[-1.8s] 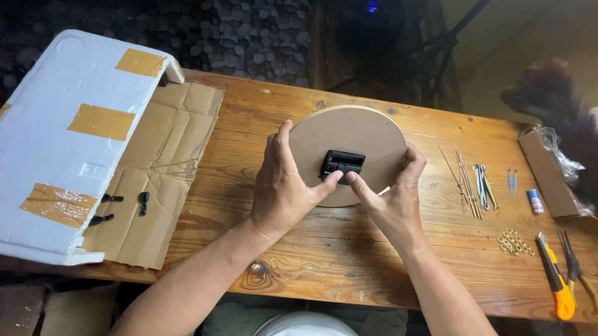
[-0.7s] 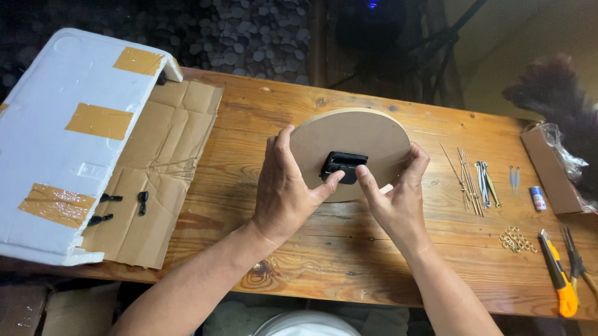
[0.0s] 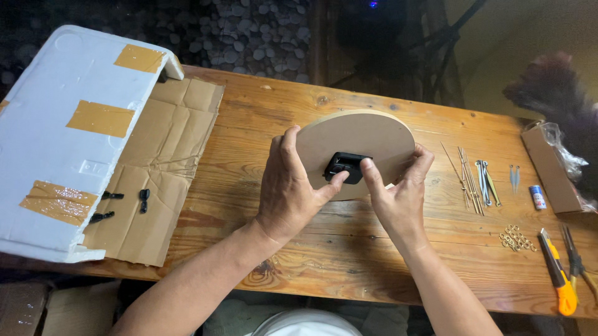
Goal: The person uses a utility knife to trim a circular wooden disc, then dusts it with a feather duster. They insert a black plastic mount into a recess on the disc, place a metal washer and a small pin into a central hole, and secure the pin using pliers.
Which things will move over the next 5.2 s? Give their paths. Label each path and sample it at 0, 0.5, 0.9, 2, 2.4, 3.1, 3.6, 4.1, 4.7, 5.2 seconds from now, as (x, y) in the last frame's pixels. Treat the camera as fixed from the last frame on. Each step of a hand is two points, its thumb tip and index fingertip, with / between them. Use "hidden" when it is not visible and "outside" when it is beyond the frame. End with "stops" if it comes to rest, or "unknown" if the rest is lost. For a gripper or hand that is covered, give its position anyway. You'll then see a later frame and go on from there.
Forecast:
round wooden disc: (354, 155) (352, 153) (350, 151) (370, 202) (365, 189) (367, 172) (359, 161) (351, 165) (362, 162) (359, 185)
left hand: (345, 177)/(297, 125) (344, 171)/(296, 123) (339, 171)/(292, 120) (304, 193)/(292, 181) (340, 193)/(298, 170) (350, 178)/(309, 149) (350, 176)/(297, 115) (339, 178)/(297, 114) (342, 184)/(304, 128) (340, 190)/(310, 173)
right hand: (365, 162)/(404, 147) (356, 167)/(402, 140) (352, 172)/(406, 136) (438, 218)/(450, 208) (425, 201)/(435, 200) (369, 178)/(426, 169) (357, 185)/(417, 141) (351, 182)/(402, 129) (360, 190)/(418, 157) (375, 194)/(405, 199)

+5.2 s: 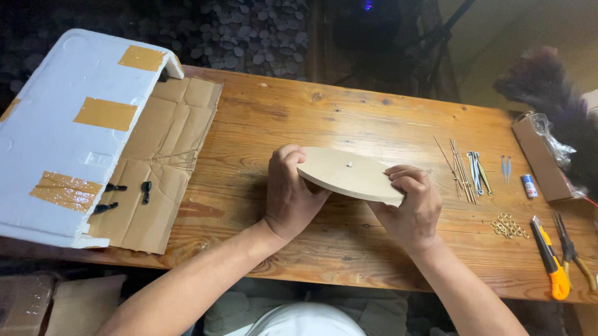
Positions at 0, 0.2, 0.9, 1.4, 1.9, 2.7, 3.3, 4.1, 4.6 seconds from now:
round wooden disc: (351, 175) (353, 179) (347, 198) stops
left hand: (334, 180)/(304, 163) (332, 184)/(310, 169) (326, 198)/(326, 198) (308, 245)/(323, 203) (337, 230)/(343, 201) (341, 230)/(357, 208) (342, 223)/(358, 205) stops
right hand: (367, 184)/(395, 186) (377, 191)/(392, 191) (371, 206)/(369, 206) (371, 261)/(368, 207) (356, 225)/(354, 203) (368, 218)/(361, 203) (470, 218)/(471, 212) (508, 230)/(507, 224) (502, 239)/(497, 236)

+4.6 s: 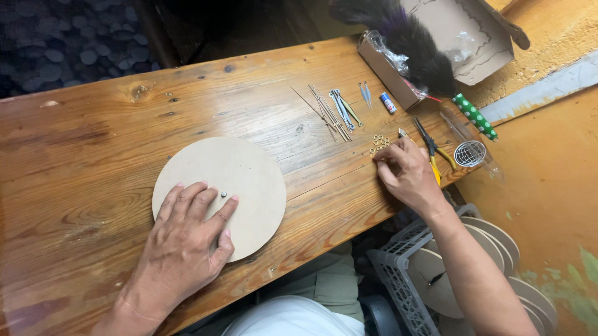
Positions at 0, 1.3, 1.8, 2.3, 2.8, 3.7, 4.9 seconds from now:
left hand: (224, 229)/(235, 201) (219, 224)/(218, 211) (213, 216)/(207, 214) (215, 214)/(209, 212) (217, 216)/(216, 205) (214, 215)/(217, 202) (217, 218)/(218, 200)
right hand: (380, 162)/(376, 161) (295, 181)/(289, 174) (235, 189)/(233, 184) (233, 191)/(227, 186) (242, 193)/(237, 186) (240, 193)/(232, 185) (274, 179)/(274, 175)

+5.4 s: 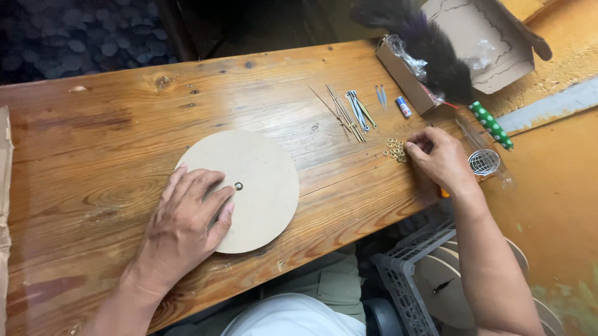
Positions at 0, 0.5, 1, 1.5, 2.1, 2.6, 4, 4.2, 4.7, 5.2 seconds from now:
left hand: (230, 204)/(231, 194) (228, 203)/(230, 194) (226, 204)/(225, 197) (226, 204)/(223, 196) (228, 204)/(225, 195) (227, 205)/(225, 197) (213, 199)/(200, 181) (214, 199)/(201, 185) (217, 201)/(203, 187) (216, 202)/(204, 190)
right hand: (408, 146)/(410, 145) (398, 140)/(400, 142) (401, 140)/(407, 138) (313, 170)/(305, 157) (248, 188)/(242, 180) (242, 191)/(239, 181) (242, 188)/(224, 179) (241, 186)/(229, 183) (242, 188)/(238, 185) (249, 186)/(249, 184)

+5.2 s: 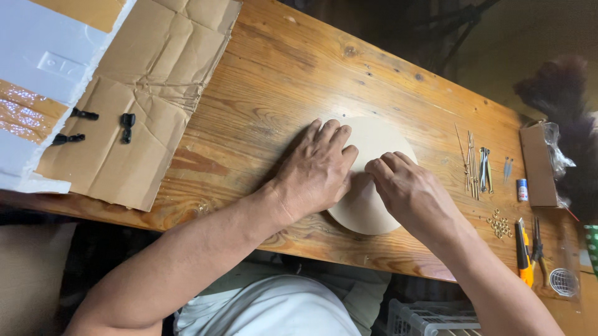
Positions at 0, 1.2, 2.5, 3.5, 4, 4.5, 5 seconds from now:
right hand: (376, 179)/(376, 177) (378, 181)/(375, 176) (378, 182)/(374, 176) (384, 174)/(383, 168) (371, 180)/(372, 173) (383, 175)/(378, 159) (369, 179)/(368, 172)

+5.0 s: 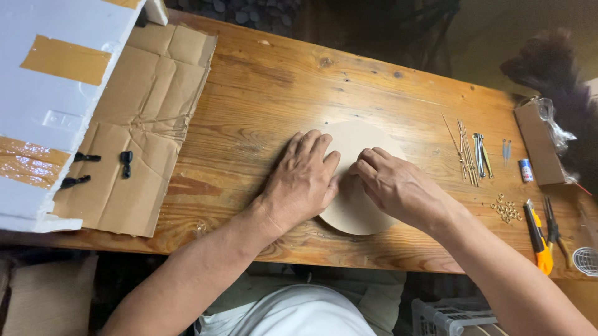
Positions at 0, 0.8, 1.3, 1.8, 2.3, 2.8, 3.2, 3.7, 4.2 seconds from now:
needle-nose pliers: (553, 231) (553, 231) (555, 228) (556, 226) (563, 223) (537, 229) (452, 207) (424, 198) (404, 186)
left hand: (334, 182)/(329, 164) (339, 178)/(339, 156) (336, 178)/(329, 151) (337, 193)/(327, 148) (342, 202)/(337, 157) (355, 173)/(356, 166) (358, 171)/(361, 168) (345, 167)/(347, 156) (340, 166)/(343, 158)
right hand: (358, 180)/(356, 174) (363, 178)/(362, 173) (546, 207)/(554, 207) (547, 223)/(552, 229) (553, 218)/(560, 219) (544, 222)/(528, 225) (451, 217)/(443, 193) (421, 205)/(435, 201) (402, 193)/(418, 193)

